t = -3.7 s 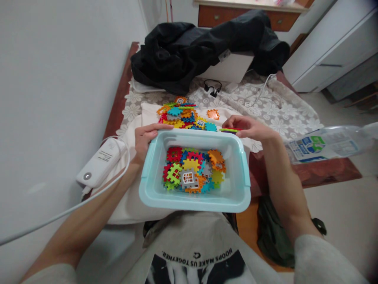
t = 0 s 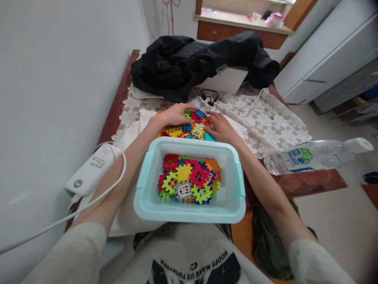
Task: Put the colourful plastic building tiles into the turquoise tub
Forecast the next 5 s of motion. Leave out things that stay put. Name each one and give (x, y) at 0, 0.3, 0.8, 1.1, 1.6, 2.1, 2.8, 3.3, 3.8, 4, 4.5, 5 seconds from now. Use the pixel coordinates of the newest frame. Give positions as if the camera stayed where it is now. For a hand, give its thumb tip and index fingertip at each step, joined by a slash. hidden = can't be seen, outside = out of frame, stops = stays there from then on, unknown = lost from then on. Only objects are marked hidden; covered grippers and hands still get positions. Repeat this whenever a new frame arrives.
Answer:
pile of colourful tiles: (188, 126) (190, 127) (188, 129) (189, 129) (187, 129) (186, 128) (190, 129) (194, 130) (195, 132) (195, 133) (195, 133) (192, 132)
bunch of lime green tiles: hidden hidden hidden hidden hidden (190, 123) (202, 126) (203, 124) (204, 126) (204, 126) (206, 130) (209, 131)
left hand: (193, 123)/(197, 111) (196, 124)/(203, 115) (199, 115)/(196, 111) (199, 119)/(197, 115) (197, 118)/(191, 110) (187, 116)/(179, 113) (198, 121)/(200, 116) (206, 122)/(205, 118) (204, 128)/(203, 121) (203, 127)/(205, 121) (204, 124)/(205, 121) (209, 127)/(215, 122)
right hand: (204, 127)/(204, 123) (204, 127)/(203, 112) (204, 139)/(202, 119) (204, 143)/(202, 124) (207, 140)/(201, 129) (204, 141)/(201, 131) (204, 143)/(204, 123) (205, 142)/(203, 122) (204, 141)/(203, 121) (204, 141)/(202, 121) (205, 141)/(200, 127) (205, 138)/(202, 132)

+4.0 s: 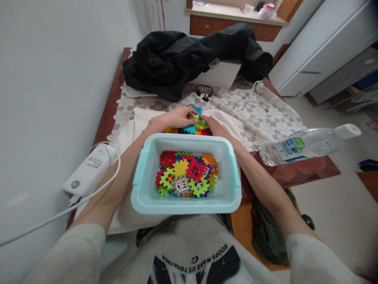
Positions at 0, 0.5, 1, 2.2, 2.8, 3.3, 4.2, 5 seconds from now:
turquoise plastic tub: (187, 174) (187, 174) (187, 174) (191, 176) (192, 175) stops
pile of colourful tiles: (188, 128) (188, 128) (177, 127) stops
bunch of lime green tiles: (200, 122) (202, 125) (204, 126) (232, 113) (198, 165) (198, 165) (198, 165) hidden
bunch of red and orange tiles: hidden hidden hidden (203, 127) (203, 127) (204, 127) (226, 114) (198, 159)
left hand: (198, 123)/(200, 117) (199, 120)/(200, 117) (202, 121)/(209, 116) (197, 150)/(205, 148) (197, 152)/(204, 149) (175, 145)/(183, 136) (162, 141)/(168, 141) (162, 141)/(168, 140)
right hand: (200, 137)/(197, 117) (201, 136)/(196, 123) (201, 134)/(197, 128) (231, 115)/(226, 106) (206, 134)/(205, 132) (207, 135)/(202, 126) (225, 117)/(216, 112) (216, 137)/(210, 133)

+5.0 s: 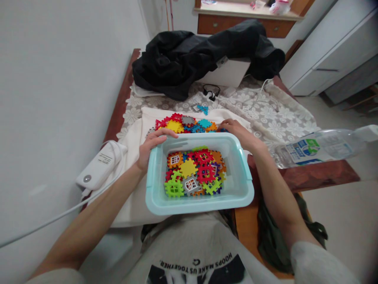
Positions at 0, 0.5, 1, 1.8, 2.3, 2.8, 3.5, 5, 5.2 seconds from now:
bunch of orange and blue tiles: (223, 130) (226, 128) (237, 124) (211, 153) stops
right hand: (222, 137)/(216, 132) (222, 130)/(220, 127) (239, 123)/(229, 119) (221, 139)/(212, 130) (217, 139)/(212, 135) (217, 139)/(208, 130) (218, 138)/(211, 125) (211, 135)/(206, 123) (214, 128)/(211, 125)

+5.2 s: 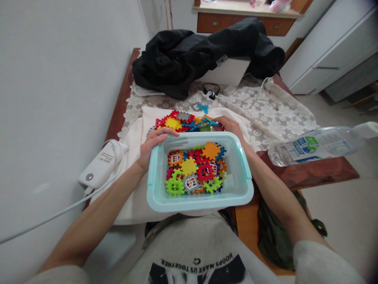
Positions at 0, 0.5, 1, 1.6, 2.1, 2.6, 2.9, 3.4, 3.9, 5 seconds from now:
bunch of turquoise and red tiles: (210, 122) (229, 115) (202, 160) (173, 168) stops
right hand: (214, 126)/(211, 123) (226, 117)/(224, 107) (237, 147)/(221, 129) (219, 138)/(217, 137) (215, 137)/(210, 129) (212, 134)/(208, 128) (211, 135)/(207, 127) (221, 145)/(214, 142) (221, 144)/(216, 140) (222, 145)/(218, 143)

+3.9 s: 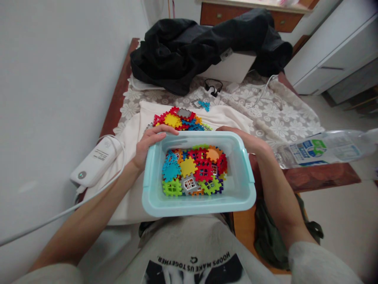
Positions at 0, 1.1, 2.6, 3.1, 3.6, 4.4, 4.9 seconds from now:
bunch of grey, green and turquoise tiles: hidden hidden (216, 129) (215, 129) (215, 129) (250, 122) (193, 156)
right hand: (222, 144)/(216, 140) (223, 145)/(219, 143) (210, 129)/(213, 133) unknown

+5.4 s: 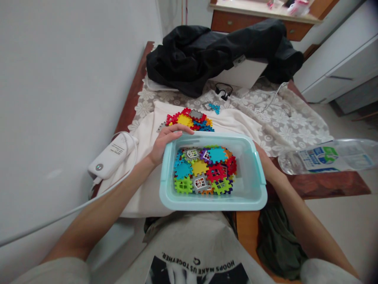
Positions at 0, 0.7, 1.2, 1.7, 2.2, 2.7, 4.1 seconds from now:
small bunch of blue and orange tiles: (206, 126) (205, 126) (208, 127) (208, 128) (212, 129) (217, 128) (222, 129)
right hand: (240, 156)/(238, 153) (211, 135)/(206, 122) (211, 135)/(206, 128) (211, 136)/(206, 131) (217, 136)/(216, 137) (223, 135)/(224, 137) (227, 136)/(228, 135)

